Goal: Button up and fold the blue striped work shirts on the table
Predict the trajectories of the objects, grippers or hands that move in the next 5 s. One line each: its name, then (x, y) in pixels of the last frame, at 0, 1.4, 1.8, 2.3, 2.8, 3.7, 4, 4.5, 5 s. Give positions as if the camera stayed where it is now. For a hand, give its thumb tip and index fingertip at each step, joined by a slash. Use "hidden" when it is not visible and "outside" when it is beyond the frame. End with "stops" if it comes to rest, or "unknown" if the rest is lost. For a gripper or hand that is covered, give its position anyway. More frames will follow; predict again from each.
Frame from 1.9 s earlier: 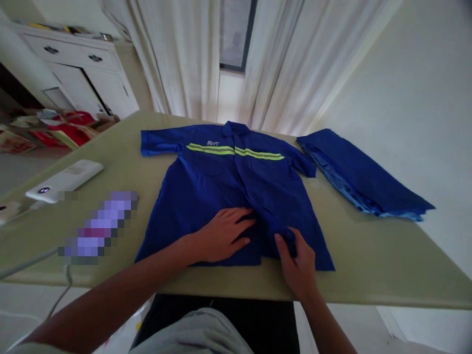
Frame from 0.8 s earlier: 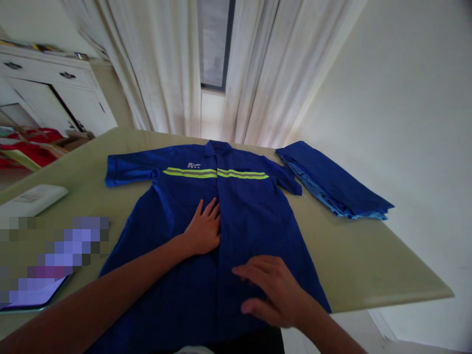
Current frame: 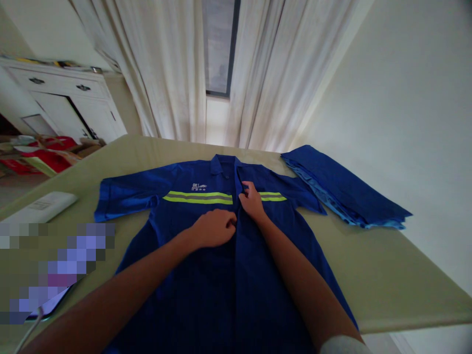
blue work shirt with yellow reflective stripes: (235, 243) (236, 227) (234, 226) (233, 226) stops
left hand: (230, 223)/(234, 226) (229, 207)/(230, 205) (230, 205)/(231, 205) (231, 203)/(231, 204) stops
right hand: (243, 194)/(242, 183) (239, 202)/(239, 201) (236, 205)/(235, 204) (236, 201)/(234, 205) (235, 202)/(233, 202) stops

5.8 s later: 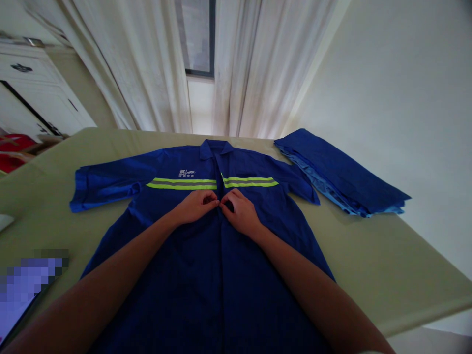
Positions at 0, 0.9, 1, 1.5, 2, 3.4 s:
blue work shirt with yellow reflective stripes: (221, 227) (222, 228) (222, 227) (222, 227) (222, 228) (220, 213)
left hand: (219, 203)/(217, 206) (218, 204)/(215, 205) (218, 204)/(214, 205) (218, 204)/(216, 203) (218, 206)/(216, 204) (214, 221)/(217, 216)
right hand: (221, 205)/(222, 205) (225, 202)/(224, 202) (224, 202)/(224, 202) (224, 200)/(222, 200) (222, 199)/(221, 201) (220, 228)/(227, 222)

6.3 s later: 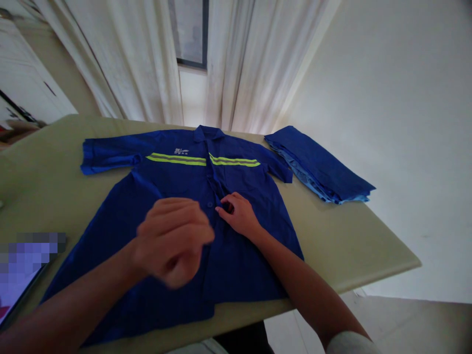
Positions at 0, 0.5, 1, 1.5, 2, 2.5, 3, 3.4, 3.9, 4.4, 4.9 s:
left hand: (207, 218)/(214, 223) (208, 202)/(210, 206) stops
right hand: (218, 209)/(220, 204) (224, 200)/(222, 199) (216, 200)/(214, 199) (217, 203)/(217, 201) (218, 204)/(215, 204) (219, 201)/(213, 203) (216, 203)/(212, 202) stops

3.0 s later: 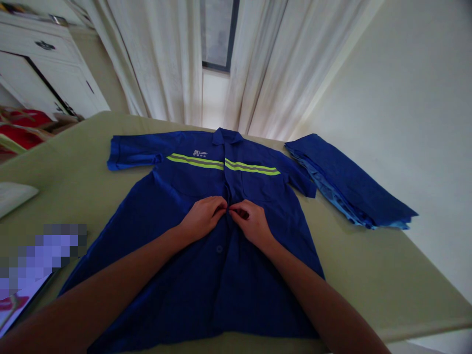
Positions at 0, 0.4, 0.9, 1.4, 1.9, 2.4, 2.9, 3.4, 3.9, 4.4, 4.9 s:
left hand: (224, 210)/(226, 211) (224, 212)/(228, 210) (225, 207)/(226, 210) (224, 210)/(225, 214) (227, 210)/(226, 211) (225, 210)/(226, 211) (223, 211)/(223, 213) (227, 210)/(224, 211) (228, 212)/(229, 208) (233, 194)/(234, 189) (230, 233)/(232, 224)
right hand: (231, 213)/(228, 211) (231, 212)/(229, 212) (231, 213)/(230, 211) (232, 213)/(231, 211) (231, 214)/(230, 213) (231, 215)/(230, 213) (231, 213)/(231, 213) (231, 206)/(231, 208) (232, 206)/(232, 208) (235, 231)/(235, 221) (243, 219)/(243, 222)

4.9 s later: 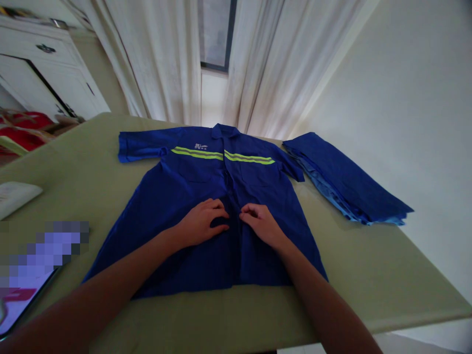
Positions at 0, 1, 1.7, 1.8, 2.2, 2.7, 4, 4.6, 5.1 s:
left hand: (228, 229)/(230, 221) (225, 231)/(229, 230) (224, 232)/(231, 232) (224, 232)/(230, 231) (228, 230)/(229, 230) (228, 230)/(233, 226) (230, 224)/(231, 224) (229, 224)/(231, 221) (228, 227)/(231, 227)
right hand: (240, 216)/(241, 219) (243, 225)/(238, 225) (246, 226)/(245, 225) (245, 226)/(246, 225) (238, 230)/(237, 228) stops

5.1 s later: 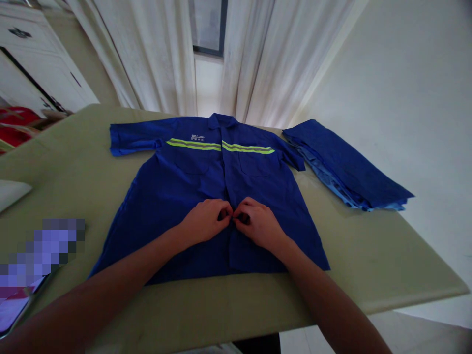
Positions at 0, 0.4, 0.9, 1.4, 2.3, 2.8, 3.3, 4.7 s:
blue work shirt with yellow reflective stripes: (225, 185) (224, 185) (223, 184) (223, 188) (226, 228) (226, 228) (226, 228) (208, 207)
left hand: (228, 218)/(231, 218) (226, 220)/(228, 218) (232, 216)/(230, 215) (229, 217)/(229, 215) (220, 318)/(240, 280) (139, 156)/(135, 158) (179, 162)/(167, 156) (301, 213)/(297, 194)
right hand: (237, 221)/(234, 219) (235, 217)/(234, 217) (235, 212)/(236, 214) (231, 217)/(233, 211) (251, 254)/(249, 224) (255, 265)/(260, 229) (252, 263)/(256, 230) (317, 178)/(318, 173)

